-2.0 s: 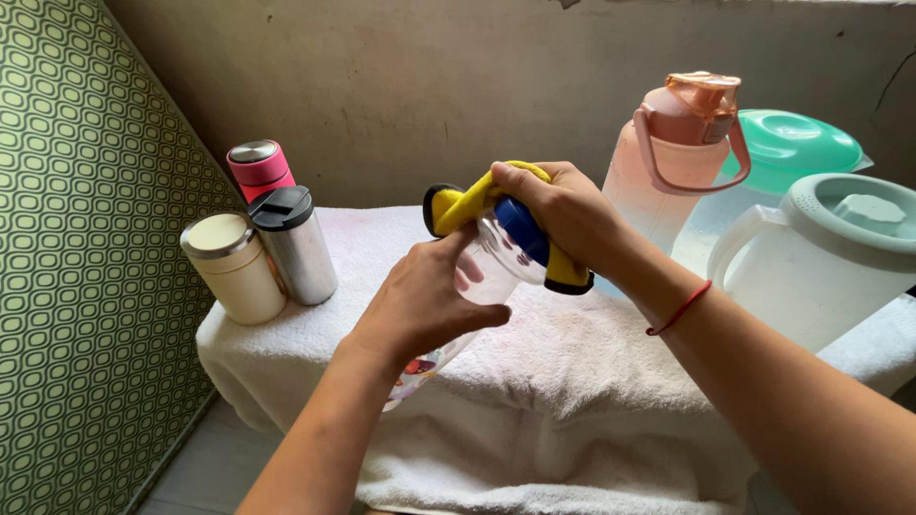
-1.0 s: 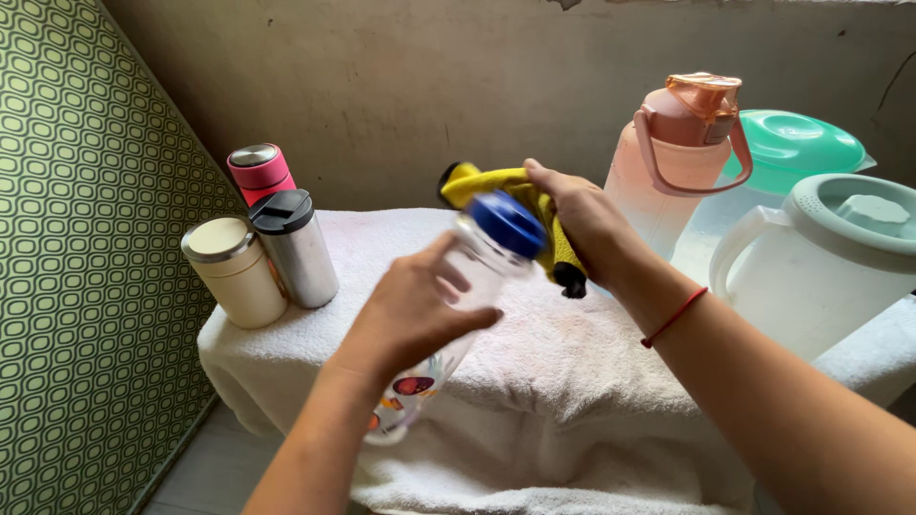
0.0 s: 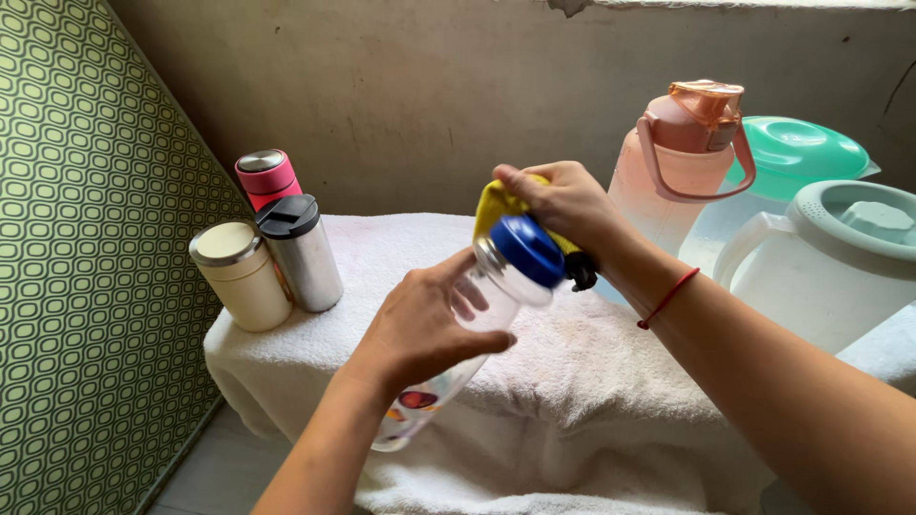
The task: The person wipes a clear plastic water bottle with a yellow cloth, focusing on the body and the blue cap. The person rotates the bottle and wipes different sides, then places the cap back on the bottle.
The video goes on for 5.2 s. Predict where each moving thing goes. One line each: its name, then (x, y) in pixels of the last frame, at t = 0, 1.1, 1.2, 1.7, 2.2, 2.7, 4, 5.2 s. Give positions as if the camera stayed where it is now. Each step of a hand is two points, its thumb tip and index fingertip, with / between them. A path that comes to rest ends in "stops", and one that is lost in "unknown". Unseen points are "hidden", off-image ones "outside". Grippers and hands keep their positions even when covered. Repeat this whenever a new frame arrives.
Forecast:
clear plastic water bottle with colorful prints: (447, 340) (437, 314) (438, 320) (445, 314) (448, 312) (449, 307) (442, 316) (431, 291)
blue bottle cap: (527, 250) (466, 183) (467, 187) (474, 182) (475, 181) (485, 182) (485, 194) (512, 215)
yellow and gray cloth: (522, 207) (530, 229) (533, 233) (548, 236) (527, 236) (537, 234) (548, 240) (543, 224)
left hand: (514, 339)/(493, 267) (499, 278)/(459, 234) (501, 281)/(463, 241) (501, 271)/(468, 223) (507, 272)/(464, 215) (513, 269)/(465, 218) (501, 288)/(475, 223) (505, 301)/(477, 217)
right hand: (501, 165)/(495, 202) (490, 201)/(504, 180) (492, 192)/(496, 180) (538, 162)/(524, 165) (536, 180)/(495, 174) (538, 182)/(510, 186) (544, 178)/(509, 192) (518, 166)/(501, 169)

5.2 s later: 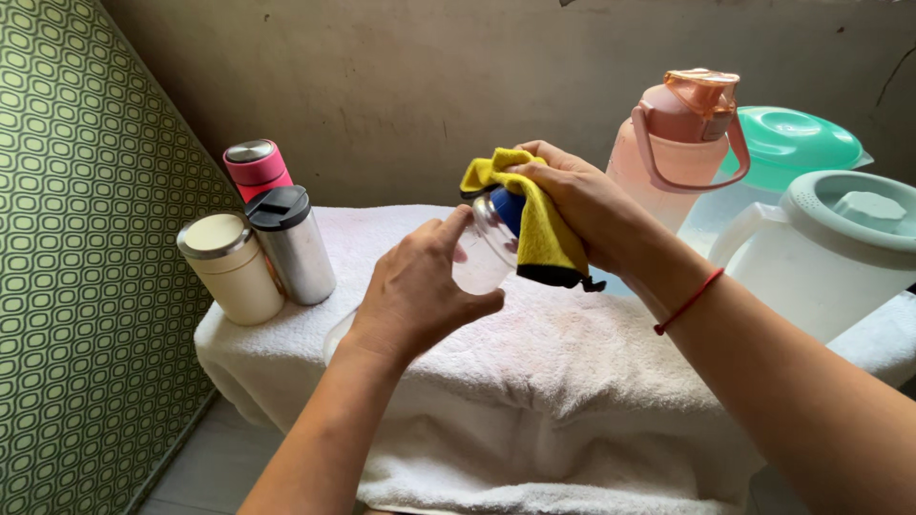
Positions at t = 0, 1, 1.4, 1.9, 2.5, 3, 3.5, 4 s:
clear plastic water bottle with colorful prints: (425, 286) (463, 253) (476, 273) (478, 294) (470, 302) (480, 323) (480, 320) (490, 324)
blue bottle cap: (507, 209) (412, 104) (466, 125) (474, 139) (471, 146) (479, 159) (488, 151) (492, 153)
yellow and gray cloth: (538, 217) (565, 215) (570, 187) (547, 212) (545, 221) (547, 230) (545, 223) (564, 227)
left hand: (500, 295)/(471, 211) (417, 165)/(432, 162) (464, 182)/(470, 179) (477, 186)/(483, 194) (489, 198)/(475, 212) (481, 208)/(493, 219) (485, 198)/(505, 218) (475, 200)/(517, 223)
right hand: (512, 159)/(495, 162) (609, 154)/(571, 158) (574, 113)/(567, 103) (515, 146)/(516, 137) (507, 160)/(514, 145) (523, 162)/(533, 146) (522, 153)/(508, 165) (530, 152)/(499, 165)

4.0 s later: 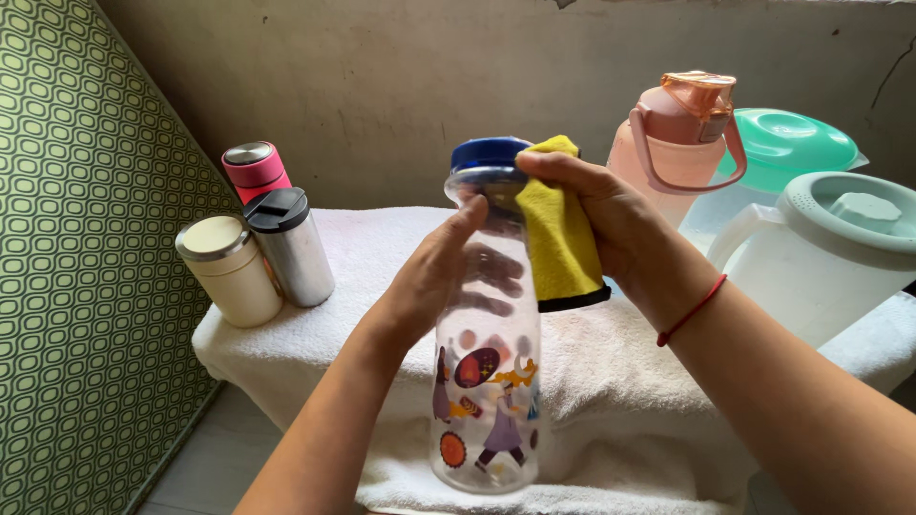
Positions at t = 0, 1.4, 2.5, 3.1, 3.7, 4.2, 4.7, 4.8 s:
clear plastic water bottle with colorful prints: (487, 326) (474, 326) (486, 349) (443, 301) (448, 310) (447, 313) (454, 314) (455, 316)
blue bottle cap: (488, 154) (487, 154) (492, 145) (454, 149) (479, 141) (487, 146) (497, 151) (497, 152)
yellow and gray cloth: (560, 229) (540, 237) (575, 234) (570, 235) (554, 204) (550, 230) (550, 235) (542, 237)
left hand: (471, 202)/(513, 224) (521, 248)/(506, 258) (508, 235)/(541, 245) (492, 226)/(449, 237) (498, 222)/(472, 226) (512, 230)/(473, 234) (523, 239)/(463, 233) (526, 241)/(465, 233)
right hand: (525, 154)/(495, 166) (498, 168)/(497, 129) (534, 143)/(463, 166) (553, 158)/(542, 184) (532, 180)/(537, 156) (549, 202)/(528, 167) (537, 205)/(544, 175) (542, 208)/(537, 172)

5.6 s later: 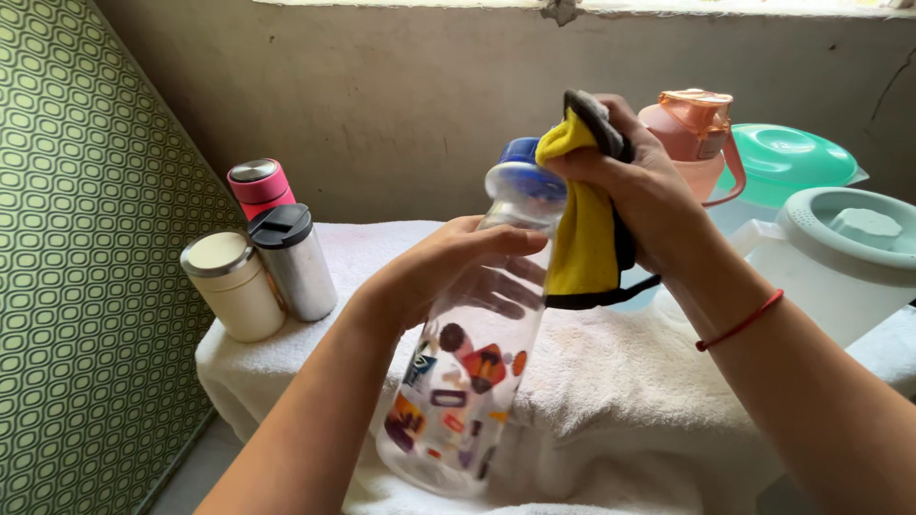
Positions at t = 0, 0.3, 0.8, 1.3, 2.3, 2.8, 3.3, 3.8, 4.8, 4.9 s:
clear plastic water bottle with colorful prints: (477, 336) (482, 330) (462, 334) (474, 332) (511, 301) (503, 275) (506, 249) (512, 236) (467, 222) (467, 222)
blue bottle cap: (527, 154) (526, 156) (508, 175) (513, 169) (425, 189) (415, 168) (432, 161) (364, 158) (467, 264) (469, 267)
yellow and gray cloth: (587, 207) (583, 215) (561, 224) (567, 220) (541, 278) (529, 305) stops
left hand: (532, 234)/(543, 238) (545, 245)/(536, 240) (534, 281)/(493, 237) (553, 273)/(510, 230) (428, 157)/(443, 149) (445, 153)/(439, 144) (423, 155)/(396, 146) (313, 129)/(393, 153) (430, 240)/(504, 252) (430, 244)/(505, 261)
right hand: (562, 167)/(568, 121) (568, 177)/(568, 147) (534, 184)/(537, 141) (535, 168)/(535, 147) (500, 297)/(472, 241) (473, 316)/(479, 211) (473, 292)/(509, 182) (497, 261)/(537, 195) (494, 281)/(511, 204) (506, 283)/(521, 221)

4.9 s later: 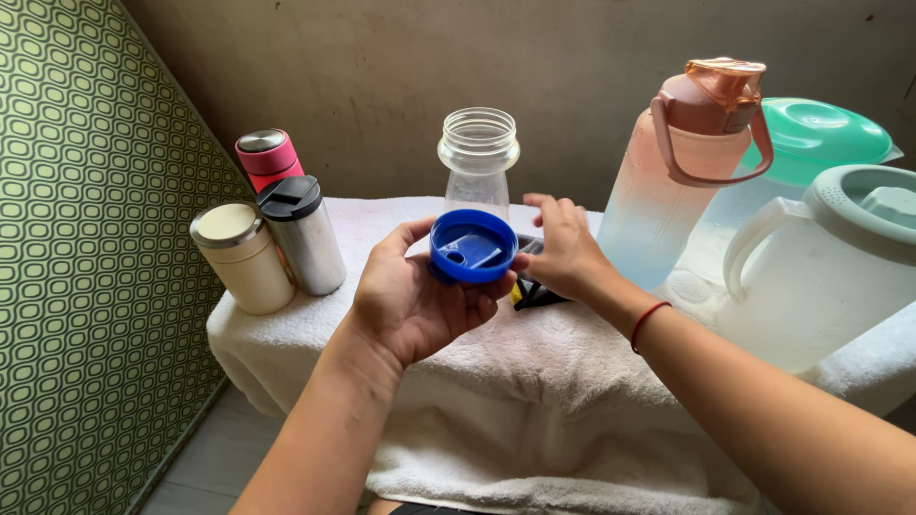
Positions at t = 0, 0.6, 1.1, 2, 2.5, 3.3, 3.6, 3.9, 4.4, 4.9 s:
blue bottle cap: (474, 245) (475, 269) (460, 275) (457, 254) (463, 252) (482, 232) (497, 237) (505, 221) (523, 224) (518, 226)
yellow and gray cloth: (532, 283) (542, 241) (481, 247) (506, 262) (518, 281) (524, 273) (549, 267) (549, 221) (547, 242) (564, 260)
left hand: (434, 220)/(511, 238) (441, 241)/(508, 262) (440, 246)/(496, 253) (430, 223)/(485, 235) (430, 221)/(484, 227) (446, 201)/(502, 232) (462, 205)/(509, 246) (482, 191)/(525, 233) (521, 192)/(538, 209) (502, 197)/(534, 215)
right hand: (511, 263)/(527, 200) (569, 221)/(562, 217) (472, 301)/(462, 264) (489, 267)/(492, 258) (523, 227)/(498, 246) (491, 259)/(489, 232) (523, 223)/(506, 211) (540, 158)/(526, 141) (533, 151)/(529, 186) (554, 175)/(533, 172)

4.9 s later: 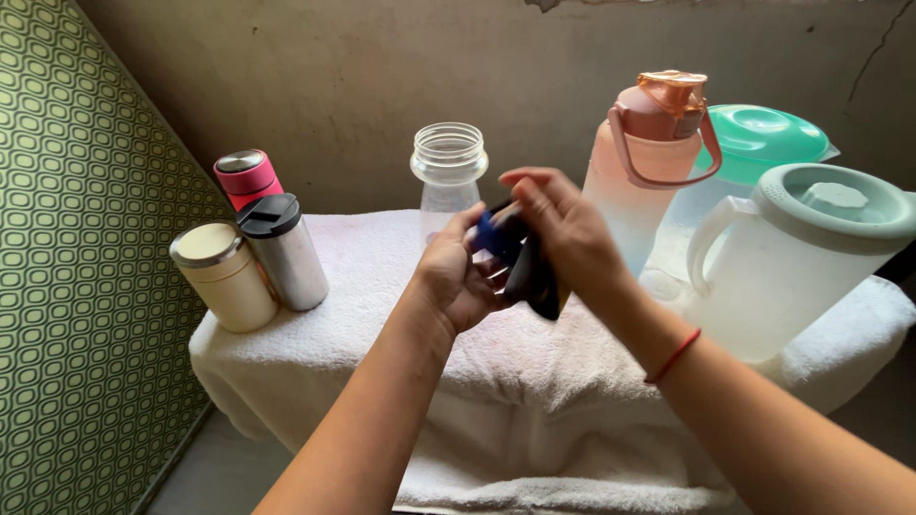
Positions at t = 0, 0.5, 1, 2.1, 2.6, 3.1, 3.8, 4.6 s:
clear plastic water bottle with colorful prints: (451, 215) (451, 215) (451, 215) (448, 289) (468, 314) (459, 298) (451, 300) (453, 305)
blue bottle cap: (494, 235) (472, 243) (418, 253) (407, 258) (423, 249) (433, 212) (417, 250) (415, 255)
yellow and gray cloth: (530, 265) (504, 283) (538, 250) (508, 179) (504, 198) (489, 206) (498, 192) (505, 194)
left hand: (476, 207)/(509, 223) (447, 213)/(493, 224) (387, 208)/(436, 224) (432, 225)/(457, 227) (455, 211)/(467, 221) (473, 221)/(446, 232) (466, 195)/(467, 216) (472, 197)/(468, 225)
right hand: (522, 185)/(503, 183) (475, 248)/(483, 188) (530, 185)/(523, 197) (497, 142)/(468, 119) (489, 160)/(450, 137) (462, 169)/(452, 158) (483, 146)/(454, 126) (488, 146)/(459, 134)

